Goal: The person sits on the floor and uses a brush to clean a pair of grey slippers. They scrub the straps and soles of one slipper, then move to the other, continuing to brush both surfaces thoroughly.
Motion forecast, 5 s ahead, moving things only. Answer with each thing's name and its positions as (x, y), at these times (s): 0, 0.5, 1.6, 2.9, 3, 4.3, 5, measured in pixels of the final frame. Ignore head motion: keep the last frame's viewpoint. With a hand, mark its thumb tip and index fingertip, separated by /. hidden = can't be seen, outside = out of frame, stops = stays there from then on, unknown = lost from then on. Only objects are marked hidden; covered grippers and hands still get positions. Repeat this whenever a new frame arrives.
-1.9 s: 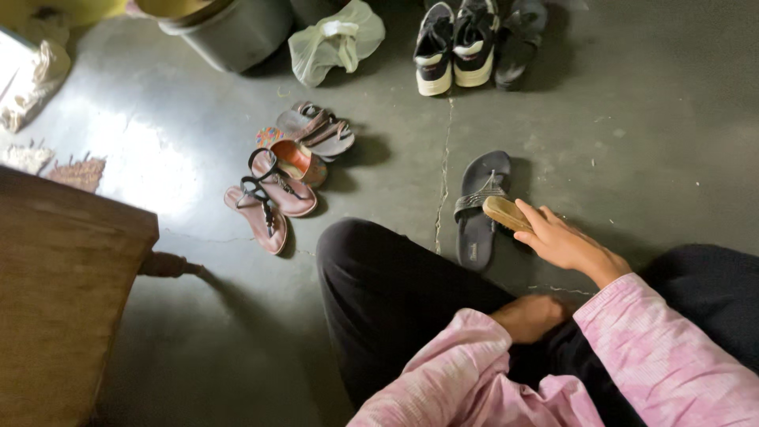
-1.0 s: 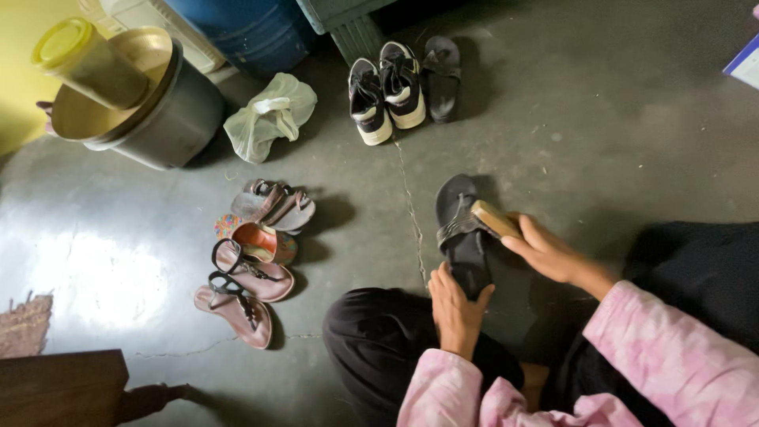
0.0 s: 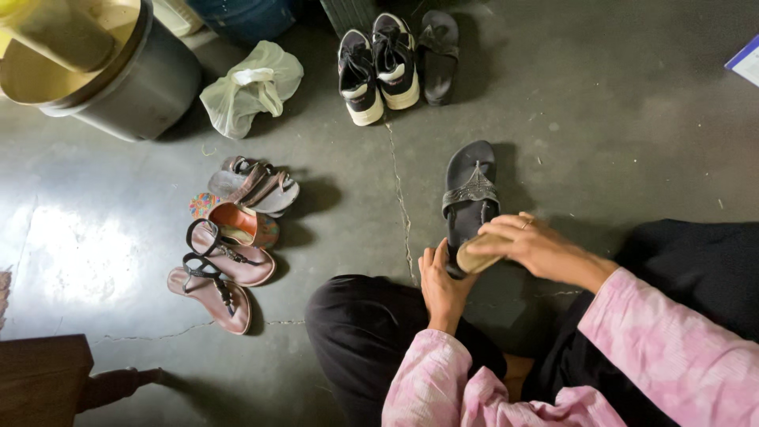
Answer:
wooden shoe brush: (484, 250) (479, 232) (444, 258) (470, 254) (464, 239) (472, 245) (468, 238)
left hand: (478, 271)/(446, 237) (480, 267)/(443, 239) (423, 252)/(442, 237) (484, 265)/(464, 230) (478, 251)/(457, 216) (483, 266)/(469, 225) (480, 256)/(464, 217)
right hand: (512, 246)/(473, 239) (499, 240)/(468, 233) (478, 242)/(470, 265) (490, 239)/(471, 208) (492, 241)/(473, 208) (500, 248)/(475, 200) (498, 244)/(477, 196)

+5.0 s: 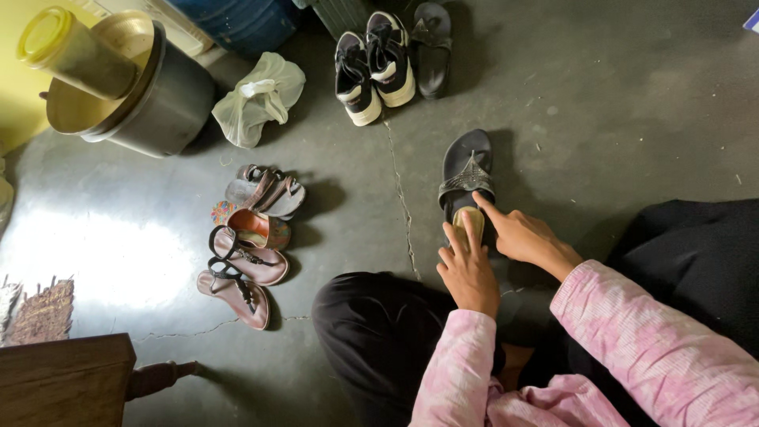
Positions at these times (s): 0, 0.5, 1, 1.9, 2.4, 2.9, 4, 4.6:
wooden shoe brush: (468, 234) (440, 219) (472, 202) (520, 169) (488, 208) (496, 179) (506, 176) (552, 171)
grey thong slipper: (467, 192) (465, 190) (465, 185) (485, 211) stops
left hand: (483, 251)/(462, 213) (449, 219)/(428, 195) (455, 200)/(454, 193) (510, 255)/(456, 227) (508, 257)/(457, 227) (504, 254)/(454, 228) (504, 256)/(456, 233) (489, 210)/(479, 215)
right hand: (502, 238)/(478, 190) (490, 214)/(482, 193) (488, 187)/(470, 186) (513, 182)/(509, 158) (497, 216)/(476, 199) (489, 204)/(476, 185) (502, 186)/(497, 164) (560, 153)/(557, 145)

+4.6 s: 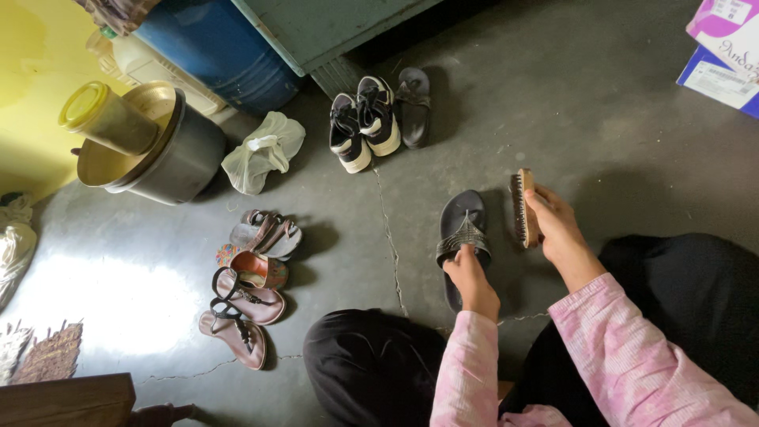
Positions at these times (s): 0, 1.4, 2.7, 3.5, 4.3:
wooden shoe brush: (524, 209) (513, 260) (512, 264) (489, 222) (499, 217)
left hand: (469, 245)/(462, 250) (419, 232)/(450, 217) (425, 234)/(452, 219) (426, 234)/(457, 221) (492, 237)/(474, 233)
right hand: (529, 193)/(528, 186) (502, 267)/(506, 225) (500, 261)/(495, 215) (482, 230)/(483, 196) (496, 223)/(507, 217)

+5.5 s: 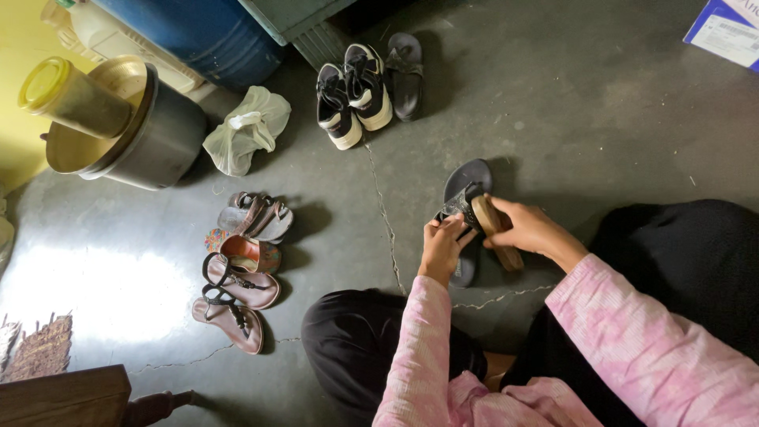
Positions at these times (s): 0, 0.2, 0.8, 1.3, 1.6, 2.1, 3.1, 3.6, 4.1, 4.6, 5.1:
wooden shoe brush: (497, 232) (507, 237) (476, 259) (481, 231) (472, 232) (484, 227) (487, 215) (487, 211) (487, 221) (486, 220) (478, 227)
grey thong slipper: (465, 221) (464, 221) (461, 225) (474, 218) (467, 216) (481, 217) (480, 208) (480, 211) (479, 216) (474, 221) (470, 223)
left hand: (459, 219)/(441, 220) (454, 221)/(442, 221) (439, 220)/(434, 208) (461, 244)/(450, 218) (446, 233)/(445, 204) (458, 212)/(453, 199) (466, 215)/(459, 203) (460, 216)/(454, 209) (463, 223)/(455, 211) (462, 230)/(451, 216) (457, 232)/(429, 203)
right hand: (485, 245)/(490, 196) (494, 245)/(500, 202) (470, 237)/(463, 251) (491, 214)/(476, 214) (478, 217)/(472, 210) (482, 209)/(474, 210) (489, 200)/(485, 199) (482, 221)/(470, 199) (482, 206)/(478, 203) (489, 201)/(480, 211) (483, 253)/(484, 208)

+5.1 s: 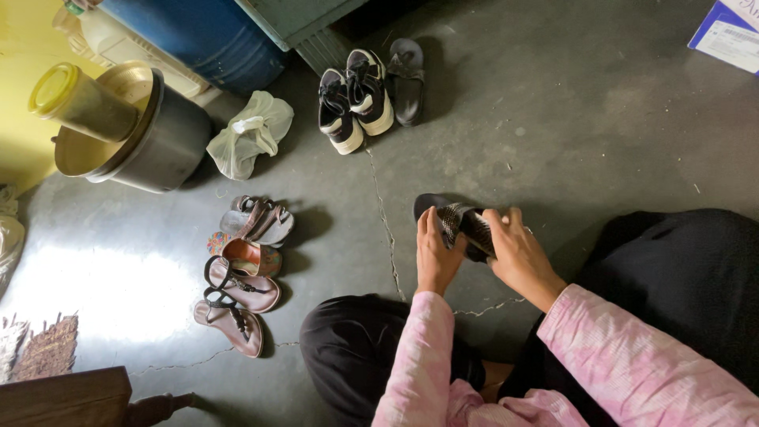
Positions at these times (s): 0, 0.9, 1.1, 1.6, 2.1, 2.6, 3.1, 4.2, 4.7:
wooden shoe brush: (480, 232) (484, 235) (477, 234) (499, 214) (519, 181) (472, 199) (446, 203) (440, 195) (446, 198)
grey thong slipper: (472, 228) (473, 228) (475, 227) (472, 233) (452, 258) (429, 245) (426, 241) (422, 235) (423, 236)
left hand: (459, 236)/(431, 208) (461, 248)/(445, 215) (461, 248)/(449, 211) (453, 248)/(436, 218) (426, 251)/(438, 228) (442, 234)/(398, 223) (420, 238)/(402, 220) (417, 233)/(400, 218) (417, 231)/(401, 217)
right hand: (486, 258)/(487, 213) (478, 250)/(504, 224) (468, 253)/(490, 225) (502, 241)/(511, 211) (505, 204)/(514, 177) (475, 204)/(479, 179) (453, 221)/(441, 193) (445, 213)/(432, 189) (449, 216)/(441, 190)

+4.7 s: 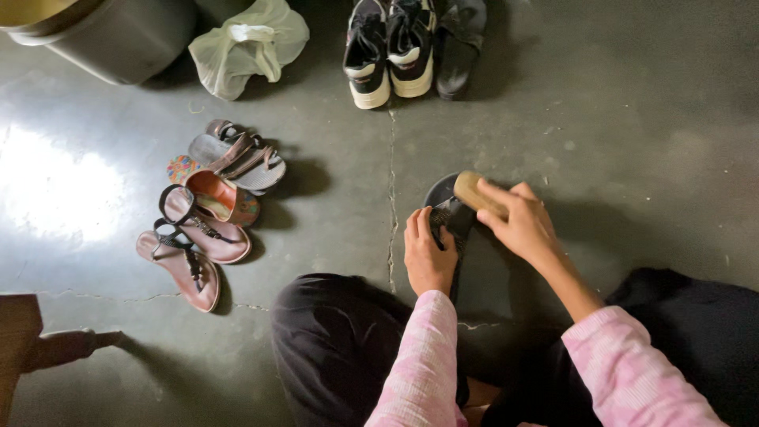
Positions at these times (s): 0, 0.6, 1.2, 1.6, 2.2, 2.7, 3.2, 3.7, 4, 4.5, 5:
wooden shoe brush: (484, 197) (495, 179) (477, 199) (463, 201) (459, 195) (476, 187) (475, 172) (462, 235) (404, 224) (443, 190) (453, 219)
grey thong slipper: (447, 235) (456, 239) (454, 237) (452, 237) (449, 240) (446, 239) (447, 236) (463, 232) (454, 241) (464, 241) (462, 242)
left hand: (442, 228)/(427, 206) (485, 239)/(468, 229) (480, 238)/(467, 223) (479, 239)/(465, 227) (476, 240)/(464, 227) (475, 239)/(463, 227) (473, 235)/(461, 226) (442, 233)/(462, 216) (394, 204)/(403, 196) (457, 193)/(430, 170) (469, 217)/(442, 195)
right hand: (481, 219)/(480, 185) (494, 200)/(484, 178) (483, 220)/(465, 202) (467, 214)/(452, 198) (473, 210)/(450, 199) (483, 204)/(463, 189) (487, 179)/(482, 161) (484, 218)/(468, 240) (452, 261)/(457, 237) (451, 275)/(468, 247) (457, 274)/(467, 232)

